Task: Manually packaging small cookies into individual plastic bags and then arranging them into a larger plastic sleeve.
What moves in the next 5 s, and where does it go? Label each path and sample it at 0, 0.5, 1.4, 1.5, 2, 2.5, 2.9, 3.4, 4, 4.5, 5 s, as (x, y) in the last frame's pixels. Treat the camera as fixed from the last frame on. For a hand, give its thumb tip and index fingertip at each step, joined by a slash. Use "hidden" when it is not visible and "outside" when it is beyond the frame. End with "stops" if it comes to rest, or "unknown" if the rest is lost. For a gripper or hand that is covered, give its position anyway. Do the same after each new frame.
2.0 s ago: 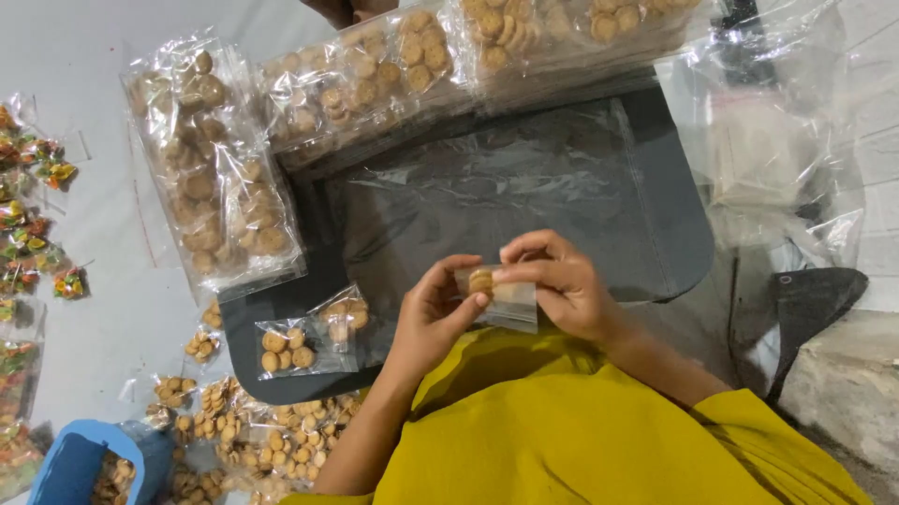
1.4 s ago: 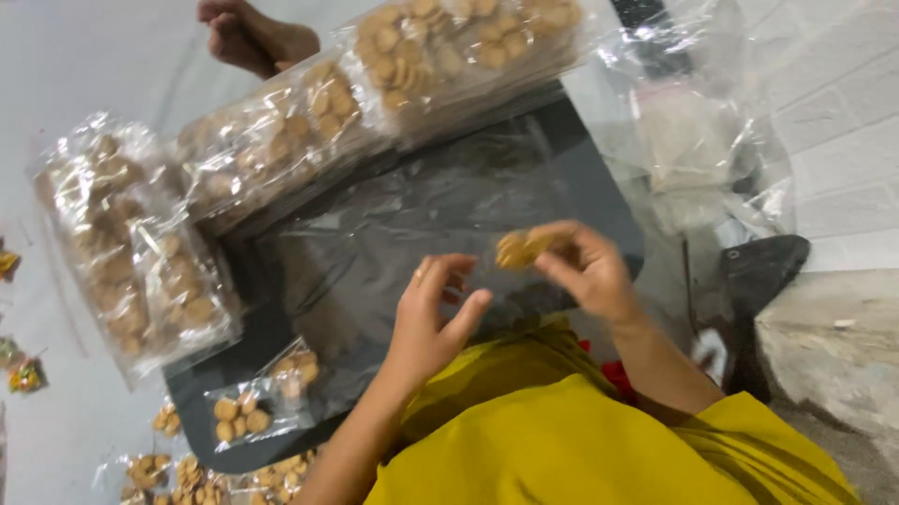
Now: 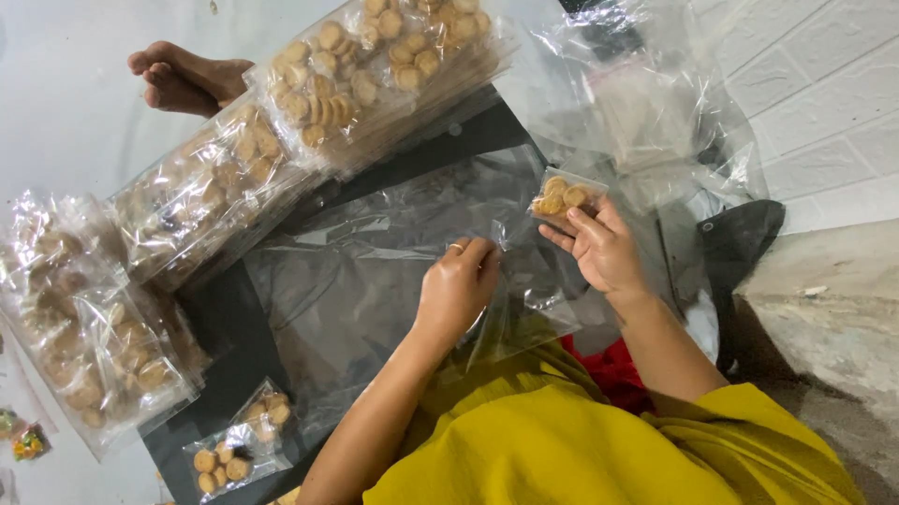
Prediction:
large clear plastic sleeve: (414, 288) (408, 288) (402, 290) (400, 287) (399, 302) (392, 273) stops
small cookie packet: (565, 198) (527, 244) (370, 299) (340, 299) (304, 290) (283, 285) (273, 273) (265, 276) stops
small cookie packet: (221, 466) (221, 466) (221, 466) (221, 466) (221, 466) (221, 466) (221, 466) (221, 466) (221, 466) (211, 447) (225, 448)
left hand: (497, 257)/(490, 257) (470, 267)/(470, 269) (477, 278)/(467, 283) (474, 280)/(462, 282) (388, 346)/(346, 304) (394, 385)/(330, 340) (393, 385)/(336, 337) (391, 381)/(334, 336) (388, 367)/(327, 323) (197, 472)/(153, 430) (211, 470)/(193, 457)
right hand: (571, 211)/(575, 193) (549, 244)/(529, 236) (410, 309)/(384, 298) (377, 318)/(347, 307) (364, 323)/(332, 309) (338, 322)/(297, 300) (332, 315)/(289, 288) (335, 314)/(292, 294) (535, 187)/(511, 165) unknown

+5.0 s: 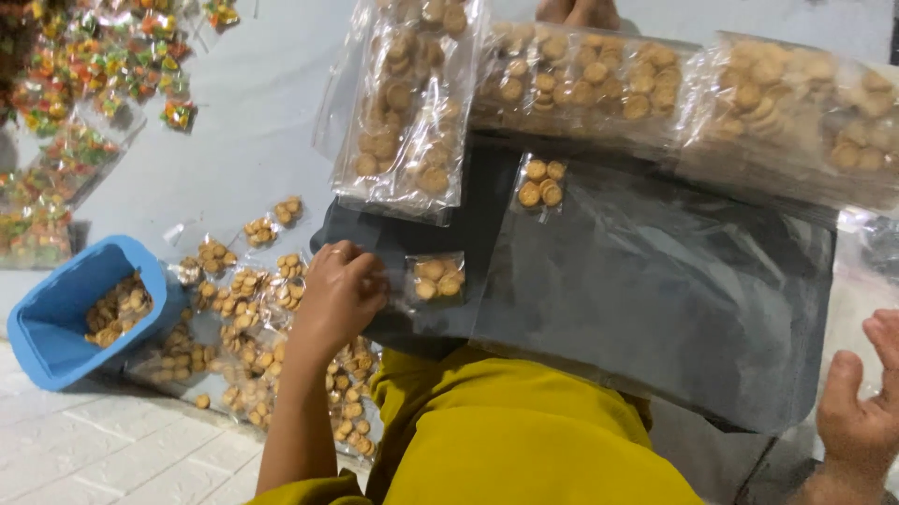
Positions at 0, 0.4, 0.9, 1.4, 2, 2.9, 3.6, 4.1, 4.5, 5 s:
large clear plastic sleeve: (653, 288) (653, 288) (653, 288) (653, 288) (653, 288) (653, 288) (653, 288) (658, 291) (668, 313) (673, 328)
small cookie packet: (374, 283) (450, 294) (553, 287) (606, 295) (597, 321) (599, 317) (809, 345) (830, 361) (806, 359) (702, 322)
left hand: (380, 297)/(378, 274) (432, 306)/(430, 293) (568, 295)/(547, 272) (630, 358)/(627, 307) (610, 319)/(605, 312) (603, 318)/(596, 296) (703, 383)/(699, 350) (712, 357)/(700, 353) (701, 375)/(716, 366) (714, 401)/(705, 396)
right hand: (854, 356)/(867, 323) (740, 348)/(760, 313) (613, 350)/(645, 299) (613, 330)/(625, 281) (627, 324)/(625, 300) (681, 323)/(675, 282) (823, 377)/(845, 364) (849, 378)/(857, 369) (820, 388)/(833, 361) (714, 353)/(698, 339)

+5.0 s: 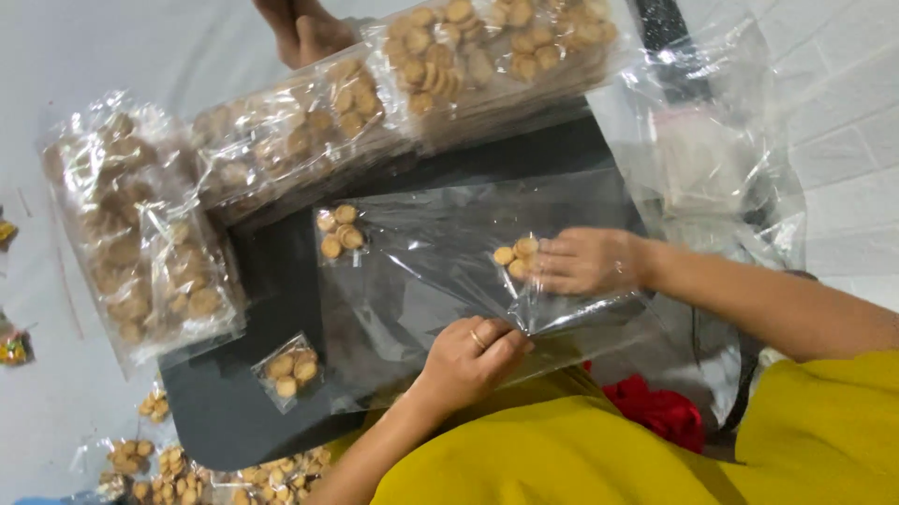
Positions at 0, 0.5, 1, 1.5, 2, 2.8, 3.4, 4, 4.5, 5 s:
large clear plastic sleeve: (480, 288) (450, 287) (441, 283) (441, 275) (463, 249) (474, 258) (474, 258) (474, 258) (483, 260) (457, 269)
small cookie packet: (517, 258) (413, 287) (338, 296) (344, 281) (348, 273) stops
small cookie packet: (291, 372) (291, 372) (291, 372) (291, 372) (291, 372) (293, 367) (379, 339) (529, 270) (663, 230) (606, 234)
left hand: (528, 338)/(521, 337) (512, 347)/(516, 335) (500, 344)/(499, 341) (497, 334)/(489, 333) (503, 315)/(497, 308) (273, 391)/(263, 359) (368, 363)/(369, 379) (479, 323)/(499, 294) (561, 294)/(551, 282) (532, 291)/(530, 291)
right hand: (533, 282)/(517, 277) (457, 322)/(419, 306) (390, 338)/(341, 319) (393, 312)/(347, 290) (590, 229)/(582, 183) (616, 208)/(620, 175) (631, 242)/(642, 200) (557, 279)/(553, 234) (688, 238)/(719, 194) (633, 233)/(620, 217)

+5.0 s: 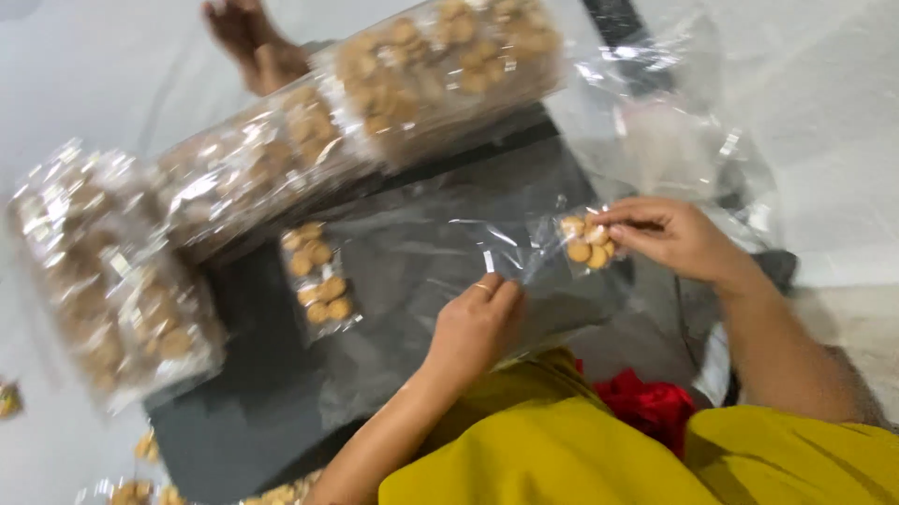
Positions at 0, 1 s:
small cookie packet: (589, 238) (340, 346)
left hand: (515, 299)/(513, 299) (505, 341)/(511, 322)
right hand: (613, 237)/(600, 222) (368, 352)/(342, 336)

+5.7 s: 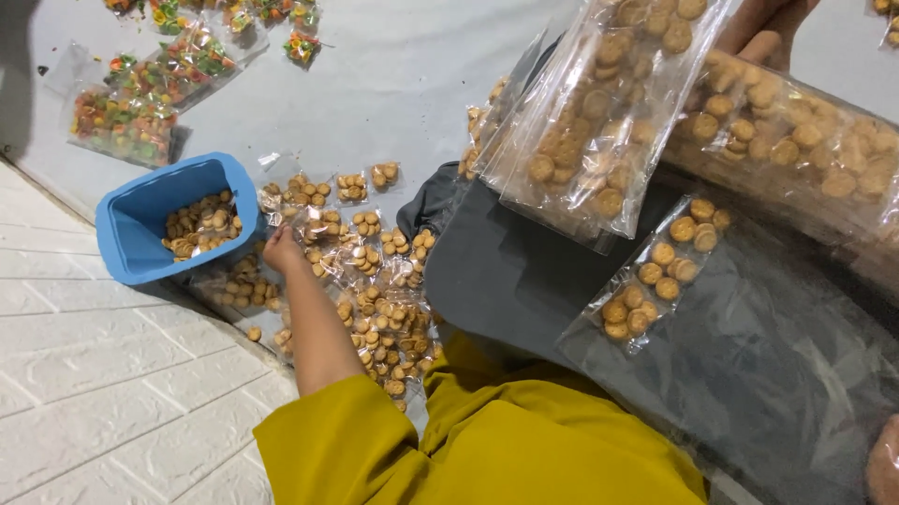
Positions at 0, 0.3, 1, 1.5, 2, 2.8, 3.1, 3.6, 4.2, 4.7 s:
small cookie packet: (317, 229) (338, 221) (516, 292) (654, 362) (800, 399) (729, 394) (728, 396) (719, 403) (737, 419) (734, 393)
left hand: (286, 224)/(280, 221) (298, 225)/(295, 219) (502, 272)/(506, 265) (626, 355)/(627, 344) (766, 429)/(764, 411) (720, 379)/(713, 379) (712, 359)/(704, 362) (715, 395)/(711, 378) (744, 397)/(737, 372) (724, 409)/(717, 373)

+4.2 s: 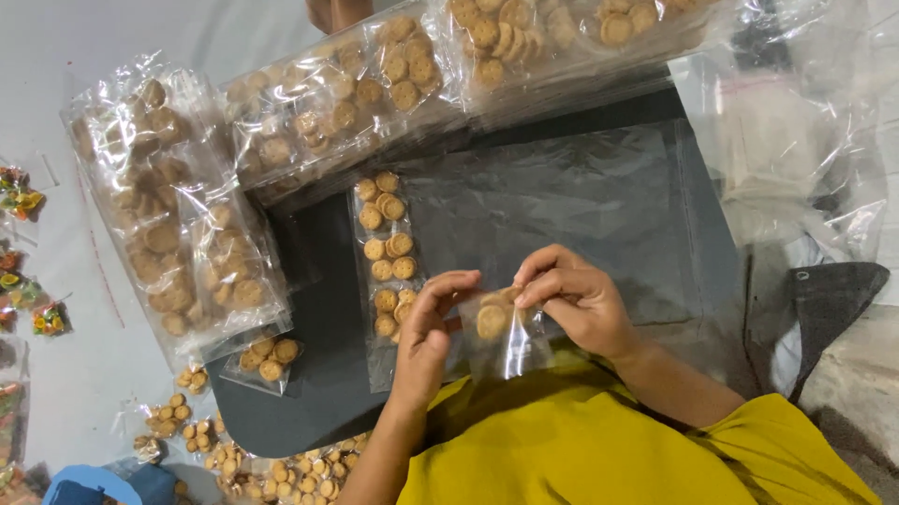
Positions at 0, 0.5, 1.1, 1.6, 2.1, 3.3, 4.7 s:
large clear plastic sleeve: (527, 250) (527, 250) (527, 250) (527, 250) (527, 250) (477, 297) (423, 311)
small cookie packet: (500, 323) (490, 299) (520, 304) (550, 312) (741, 226) (431, 317) (364, 355)
left hand: (454, 333)/(477, 283) (495, 317)/(471, 294) (516, 321)/(501, 304) (558, 339)/(537, 298) (587, 280)/(571, 263) (545, 326)/(551, 313) (519, 341)/(519, 331)
right hand: (537, 298)/(523, 307) (521, 335)/(513, 253) (551, 307)/(553, 298) (572, 323)/(564, 285) (743, 247)/(771, 216) (464, 321)/(434, 314) (407, 350)/(377, 353)

